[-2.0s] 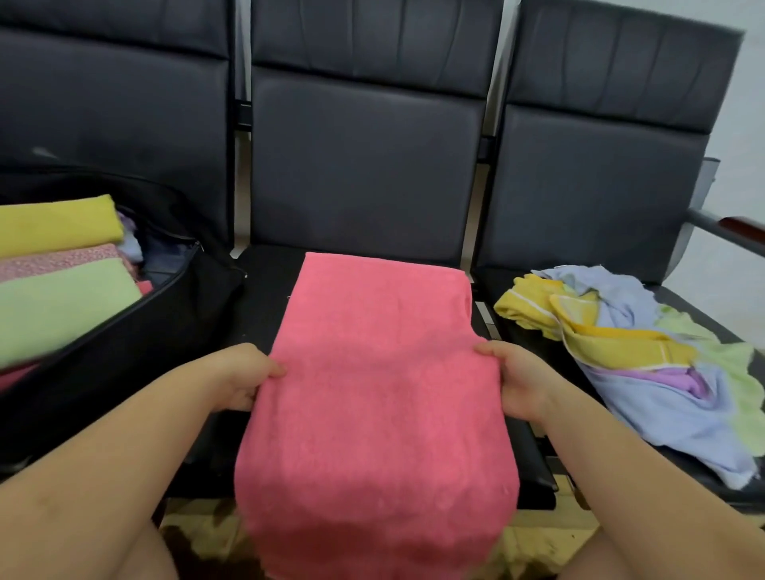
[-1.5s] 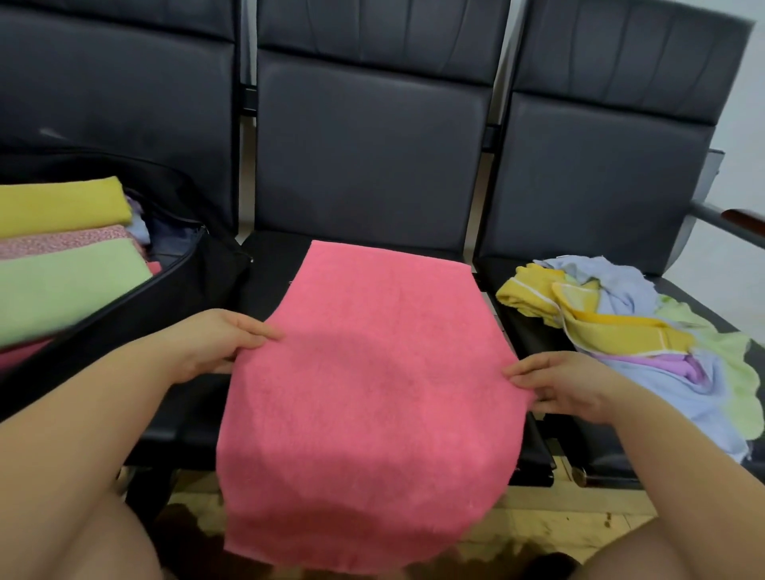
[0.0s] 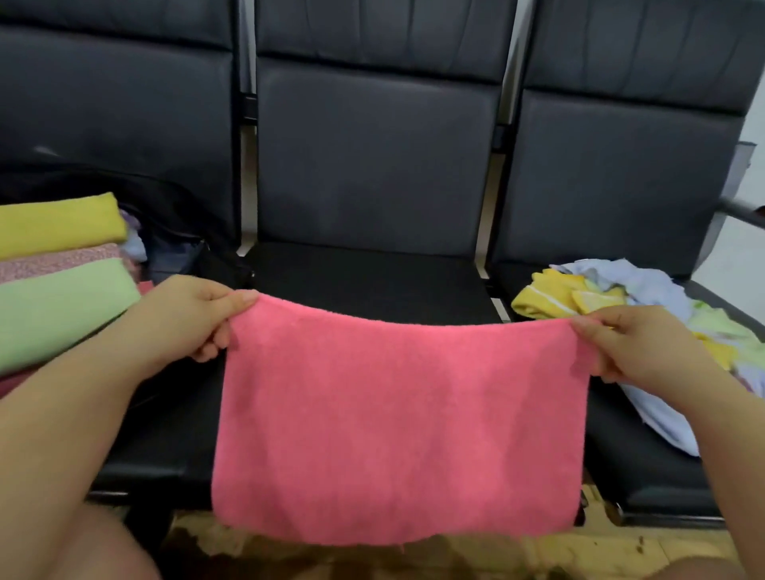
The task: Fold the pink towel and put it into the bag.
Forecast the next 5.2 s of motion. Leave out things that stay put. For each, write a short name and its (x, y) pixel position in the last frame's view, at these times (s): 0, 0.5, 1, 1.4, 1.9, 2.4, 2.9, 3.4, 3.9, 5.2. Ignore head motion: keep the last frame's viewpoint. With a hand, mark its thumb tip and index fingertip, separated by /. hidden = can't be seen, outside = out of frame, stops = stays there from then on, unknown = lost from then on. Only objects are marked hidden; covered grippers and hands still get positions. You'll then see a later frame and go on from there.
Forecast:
pink towel: (400, 425) (401, 386) (389, 361) (387, 359) (390, 354) (389, 359) (398, 337) (419, 328) (382, 371) (377, 373)
left hand: (254, 288)/(237, 323) (348, 361)/(313, 288) (310, 315)/(278, 294) (267, 408)/(234, 412) (250, 351)/(244, 367) (269, 426)/(235, 437) (255, 315)/(264, 306) (186, 81)/(200, 102) (264, 240)/(268, 241) (248, 439)/(242, 401)
right hand: (570, 315)/(569, 339) (446, 363)/(486, 286) (451, 344)/(480, 293) (517, 425)/(539, 416) (545, 357)/(551, 366) (528, 435)/(554, 443) (570, 350)/(561, 346) (755, 132)/(659, 131) (517, 255)/(512, 245) (397, 392)/(398, 398)

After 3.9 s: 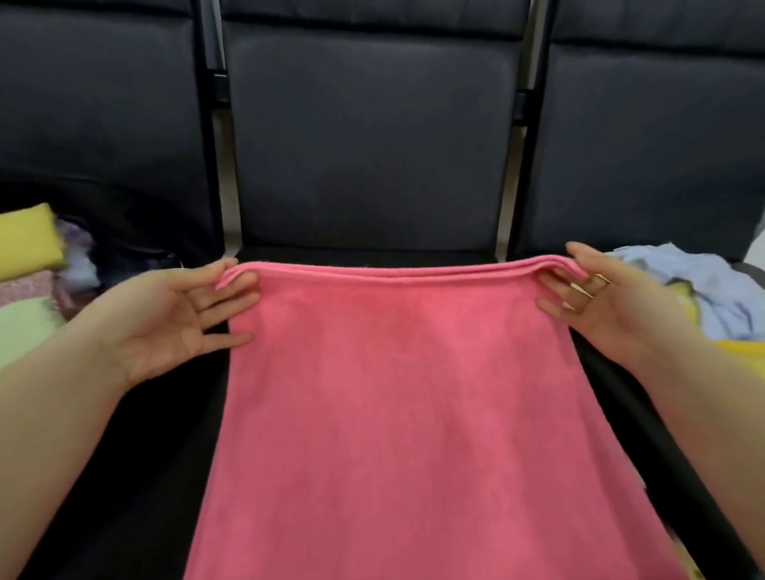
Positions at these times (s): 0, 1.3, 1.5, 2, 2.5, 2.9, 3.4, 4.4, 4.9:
pink towel: (406, 425) (399, 427) (413, 437) (394, 455) (401, 515) (487, 438) (482, 446) (480, 420) (455, 418)
left hand: (237, 260)/(242, 260) (233, 531)/(222, 477) (234, 525)/(230, 481) (255, 491)/(252, 433) (273, 474)/(263, 433) (403, 293)/(409, 310) (413, 408)/(400, 368) (398, 426)/(384, 438) (382, 337)/(382, 362)
right hand: (572, 256)/(565, 244) (429, 455)/(432, 468) (282, 504)/(291, 477) (242, 493)/(268, 491) (473, 528)/(481, 492) (592, 424)/(602, 429) (572, 426)/(577, 404) (539, 516)/(520, 413) (526, 378)/(524, 393)

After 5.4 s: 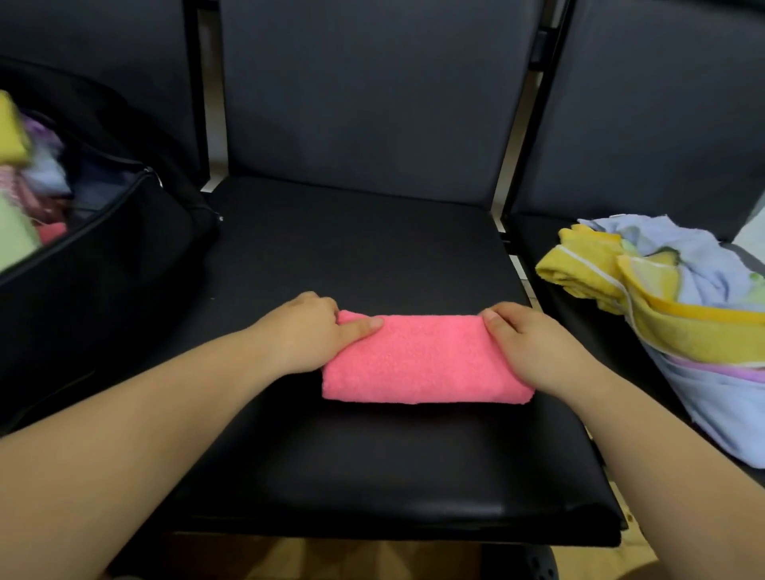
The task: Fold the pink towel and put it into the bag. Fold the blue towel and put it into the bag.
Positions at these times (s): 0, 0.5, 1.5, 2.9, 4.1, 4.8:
pink towel: (424, 360) (399, 369) outside outside hidden hidden
yellow towel with white stripes: (646, 297) (646, 297) (646, 297) (646, 297) (646, 297) (614, 293)
left hand: (380, 316)/(338, 331) (374, 293)/(347, 285) outside outside (582, 338)/(578, 303) (671, 318)/(655, 312)
right hand: (484, 310)/(476, 321) (412, 320)/(424, 307) outside/(37, 164) outside (591, 331)/(624, 292) (710, 318)/(721, 321)

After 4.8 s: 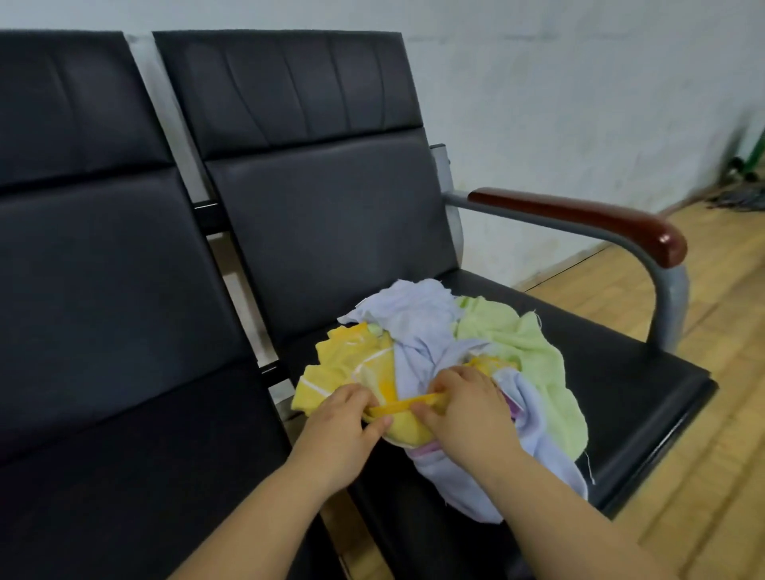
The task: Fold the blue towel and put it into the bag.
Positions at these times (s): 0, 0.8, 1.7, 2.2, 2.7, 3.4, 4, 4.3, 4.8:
light blue towel: (418, 325) (425, 327) (353, 368) (261, 426) outside outside outside outside outside
yellow towel with white stripes: (371, 389) (364, 379) (420, 374) stops
left hand: (390, 413)/(380, 412) (418, 382)/(404, 390) (302, 311)/(354, 345) unknown
right hand: (411, 399)/(427, 389) (445, 358)/(439, 353) (335, 386)/(317, 330) (274, 394)/(310, 363) outside outside outside outside outside

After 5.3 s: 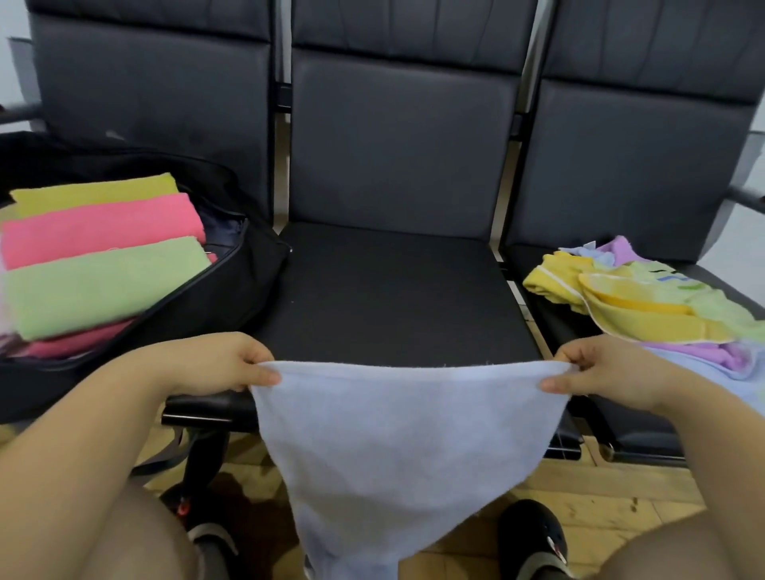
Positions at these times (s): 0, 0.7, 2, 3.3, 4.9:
light blue towel: (394, 448) (408, 401) (407, 310) (414, 373) (404, 366)
left hand: (284, 379)/(271, 397) (288, 293)/(272, 317) (373, 252)/(355, 238) (316, 360)/(287, 344) (209, 188)/(232, 215)
right hand: (535, 383)/(553, 388) (538, 298)/(550, 324) (449, 251)/(459, 244) (523, 366)/(541, 370) (634, 240)/(588, 242)

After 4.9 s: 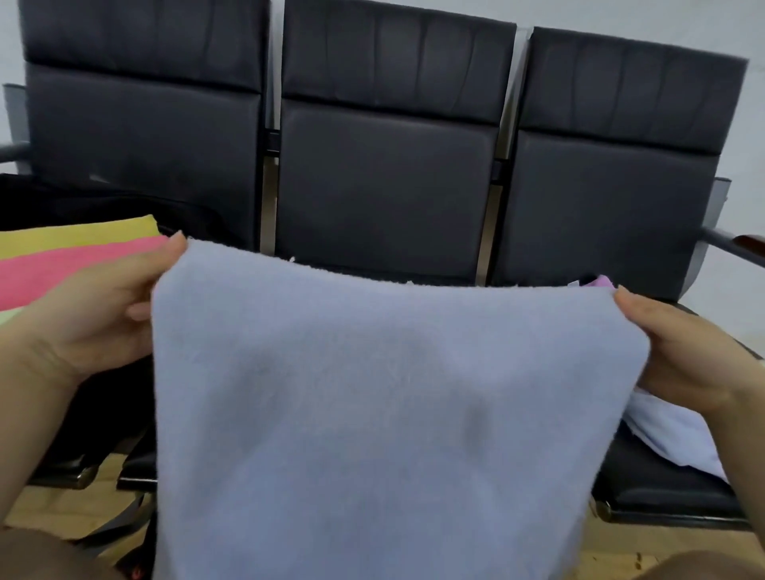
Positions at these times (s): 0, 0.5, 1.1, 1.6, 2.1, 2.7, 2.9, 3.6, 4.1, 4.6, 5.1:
light blue towel: (382, 425) (395, 404) (404, 410) (403, 397) (400, 371) (401, 372) (403, 373) (433, 307) (401, 375) (404, 378) (413, 394)
left hand: (182, 238)/(205, 264) (266, 275)/(270, 291) (361, 370)/(336, 348) (363, 375)/(331, 362) (306, 395)/(280, 366) (280, 423)/(263, 423) (283, 428)/(262, 430) (245, 177)/(275, 174) (269, 259)/(281, 254) (294, 248)/(302, 245) (292, 302)/(298, 306)
right hand: (612, 291)/(569, 290) (535, 291)/(524, 302) (447, 368)/(469, 341) (447, 385)/(473, 358) (495, 404)/(508, 368) (532, 449)/(541, 443) (533, 448)/(537, 439) (681, 225)/(635, 223) (552, 252)/(532, 267) (540, 267)/(523, 269) (573, 322)/(549, 336)

